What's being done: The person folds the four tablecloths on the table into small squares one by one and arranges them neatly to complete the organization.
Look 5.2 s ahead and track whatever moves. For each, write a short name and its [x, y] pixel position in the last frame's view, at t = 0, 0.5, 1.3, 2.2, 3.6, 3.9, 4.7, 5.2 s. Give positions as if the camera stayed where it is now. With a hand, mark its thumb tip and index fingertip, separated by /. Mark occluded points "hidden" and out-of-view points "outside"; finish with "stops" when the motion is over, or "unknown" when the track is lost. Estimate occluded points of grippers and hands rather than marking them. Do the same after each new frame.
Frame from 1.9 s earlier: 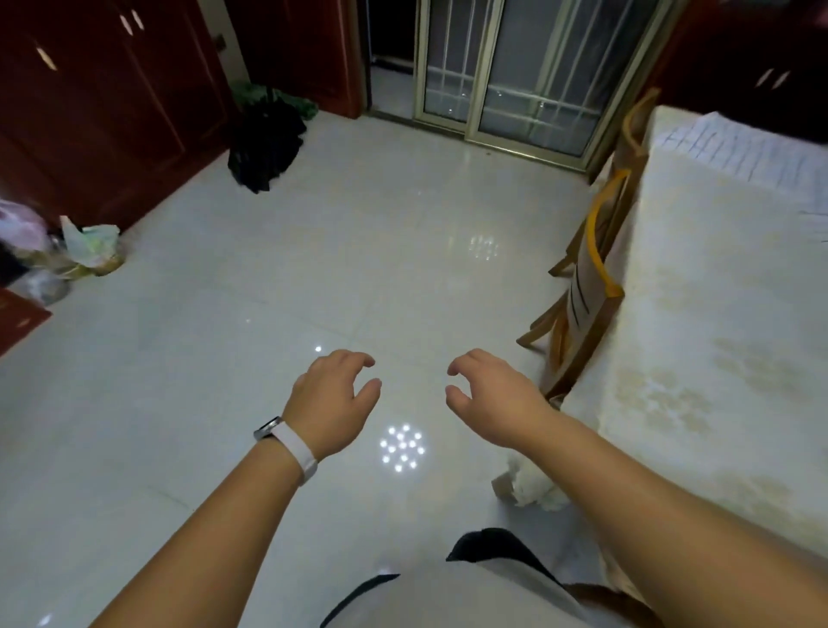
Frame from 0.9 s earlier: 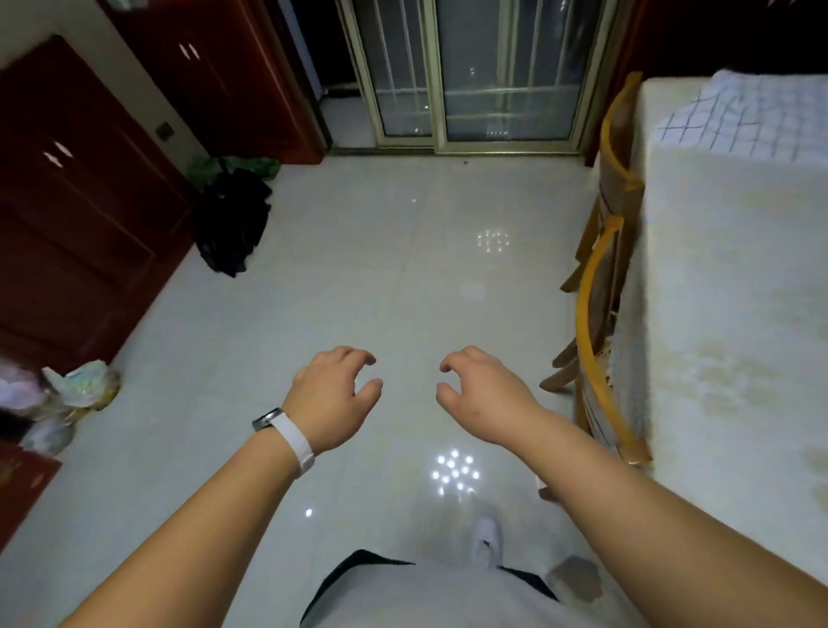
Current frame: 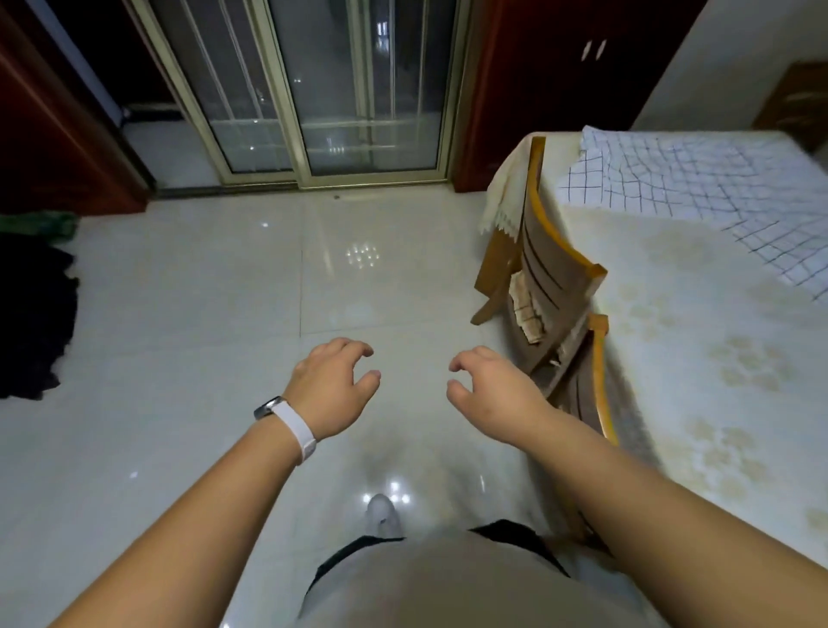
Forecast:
left hand: [375, 369]/[369, 351] [364, 289]/[362, 276] [468, 142]/[465, 134] [472, 73]/[477, 76] [568, 35]/[574, 38] [598, 40]/[605, 44] [636, 72]/[643, 84] [644, 98]/[650, 110]
right hand: [450, 378]/[450, 363] [434, 292]/[438, 284] [508, 132]/[506, 133] [502, 75]/[508, 81] [575, 54]/[581, 63] [594, 62]/[598, 74] [615, 74]/[614, 88] [610, 116]/[608, 128]

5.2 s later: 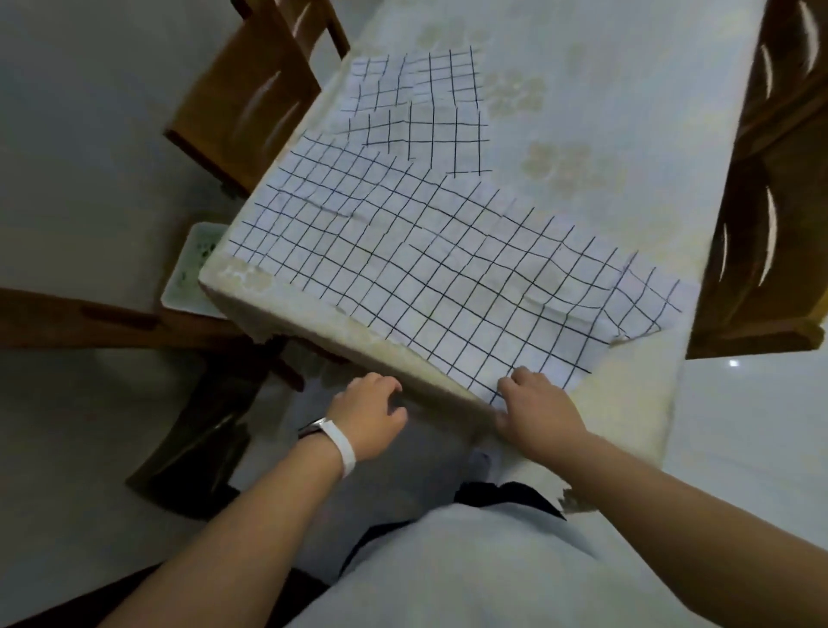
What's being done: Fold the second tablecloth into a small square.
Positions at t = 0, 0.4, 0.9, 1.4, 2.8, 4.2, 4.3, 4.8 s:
white cloth with black grid pattern: [533, 300] [533, 300] [533, 300] [509, 288] [525, 176] [525, 187] [524, 191] [527, 213]
left hand: [404, 405]/[399, 385] [429, 373]/[431, 337] [416, 352]/[421, 335] [409, 335]/[410, 331] [332, 32]/[329, 17] [435, 20]/[438, 38] [440, 32]/[442, 49] [491, 88]/[495, 97]
right hand: [493, 408]/[501, 392] [515, 424]/[516, 399] [510, 403]/[514, 381] [524, 379]/[528, 380] [800, 227]/[802, 230] [715, 54]/[719, 59] [706, 68]/[707, 75] [660, 110]/[665, 113]

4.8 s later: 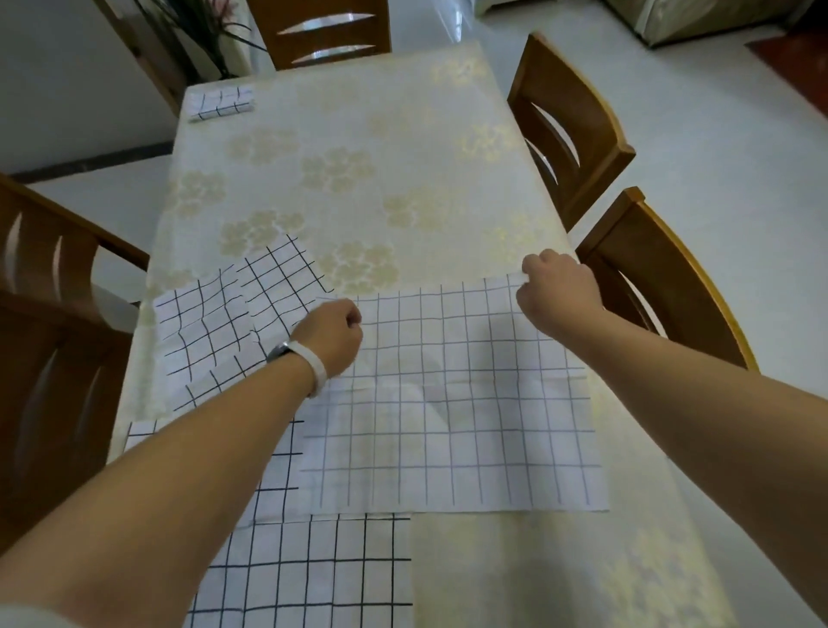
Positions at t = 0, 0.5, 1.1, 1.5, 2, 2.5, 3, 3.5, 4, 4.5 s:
white cloth with black grid pattern: [446, 395] [445, 394] [441, 390] [433, 393] [436, 394] [442, 397] [442, 395] [445, 397] [458, 424] [445, 447]
left hand: [352, 319]/[360, 323] [443, 418]/[446, 391] [386, 427]/[382, 383] [387, 428]/[384, 385] [389, 385]/[380, 364] [418, 317]/[414, 296] [440, 310]/[440, 301] [424, 302]/[425, 305] [390, 381]/[386, 386] [366, 490]/[366, 490]
right hand: [526, 279]/[530, 276] [461, 415]/[456, 396] [486, 418]/[480, 391] [483, 422]/[481, 395] [474, 381]/[476, 364] [468, 321]/[469, 289] [453, 316]/[460, 285] [482, 302]/[479, 303] [519, 367]/[521, 369] [525, 490]/[524, 486]

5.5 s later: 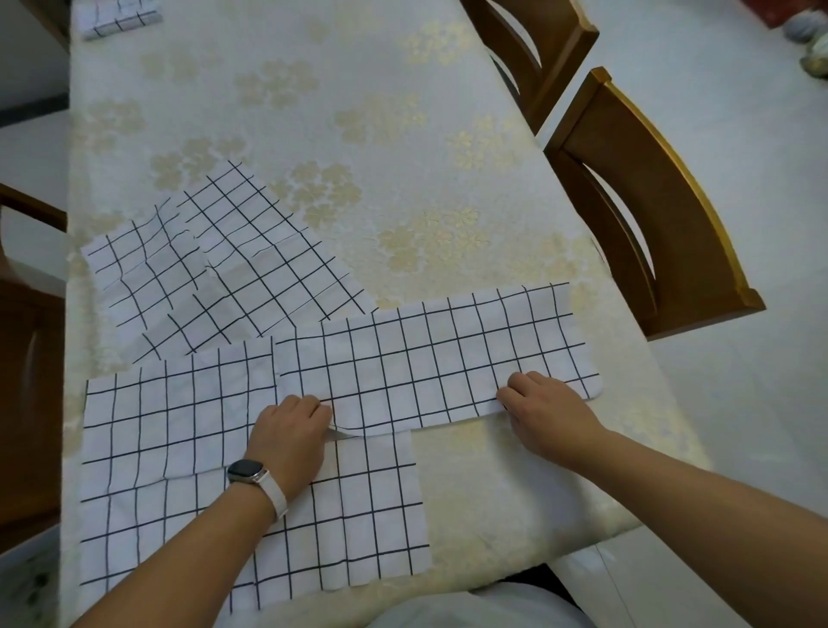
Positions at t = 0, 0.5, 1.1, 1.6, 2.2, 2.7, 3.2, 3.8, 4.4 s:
white cloth with black grid pattern: [433, 365] [431, 363] [430, 366] [423, 368] [419, 381] [395, 390] [402, 383] [445, 390] [499, 338]
left hand: [300, 447]/[314, 436] [296, 429]/[302, 416] [261, 461]/[284, 449] [292, 448]/[300, 437] [294, 418]/[292, 407] [294, 403]/[269, 387] [291, 395]/[283, 414] [370, 423]/[371, 419] [541, 380]/[545, 364]
right hand: [521, 418]/[514, 407] [529, 429]/[514, 408] [512, 410]/[503, 397] [469, 399]/[471, 386] [297, 370]/[262, 361] [287, 374]/[272, 372] [290, 357]/[282, 362] [383, 347]/[371, 343] [532, 306]/[521, 304]

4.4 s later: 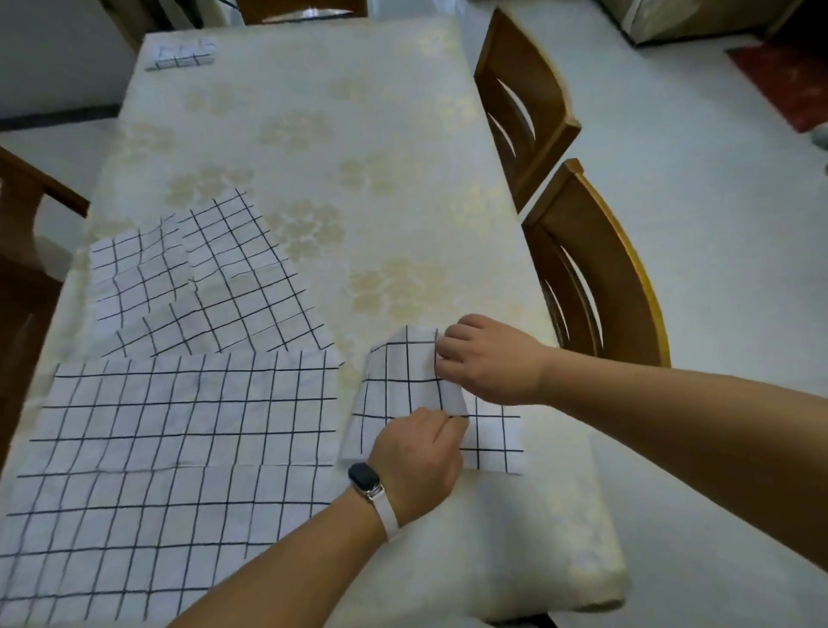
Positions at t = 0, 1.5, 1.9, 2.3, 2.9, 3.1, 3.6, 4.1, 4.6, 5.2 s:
white cloth with black grid pattern: [420, 395] [450, 403] [457, 406] [461, 425] [448, 428] [445, 425] [451, 404] [431, 408] [427, 401] [422, 404]
left hand: [451, 443]/[458, 428] [491, 428]/[490, 417] [452, 378]/[453, 372] [510, 378]/[527, 372] [501, 379]/[520, 376] [503, 377]/[511, 378] [489, 334]/[494, 340] [428, 344]/[432, 345] [368, 371]/[387, 373] [389, 375]/[395, 370]
right hand: [458, 370]/[450, 366] [520, 390]/[510, 384] [500, 404]/[491, 394] [508, 437]/[510, 427] [499, 433]/[521, 412] [500, 429]/[518, 414] [521, 408]/[522, 417] [471, 418]/[475, 420] [431, 478]/[432, 470] [432, 441]/[444, 445]

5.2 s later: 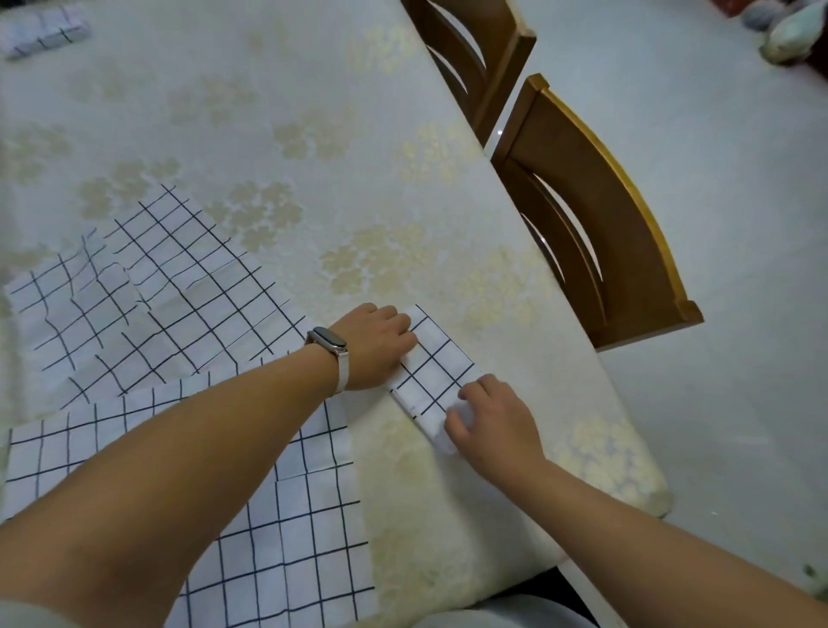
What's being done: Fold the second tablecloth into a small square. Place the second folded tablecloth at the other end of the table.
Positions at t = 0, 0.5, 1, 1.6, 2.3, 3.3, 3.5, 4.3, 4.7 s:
white cloth with black grid pattern: [433, 375] [436, 389] [425, 387] [428, 399] [415, 442] [798, 546] outside outside outside
left hand: [391, 353]/[396, 347] [432, 351]/[451, 328] [410, 329]/[415, 329] [376, 365]/[377, 352] [349, 432]/[350, 427] [728, 540]/[708, 487] outside outside outside
right hand: [454, 410]/[465, 411] [453, 390]/[474, 362] [468, 391]/[474, 394] [480, 383]/[469, 376] [473, 453]/[464, 427] outside outside outside outside

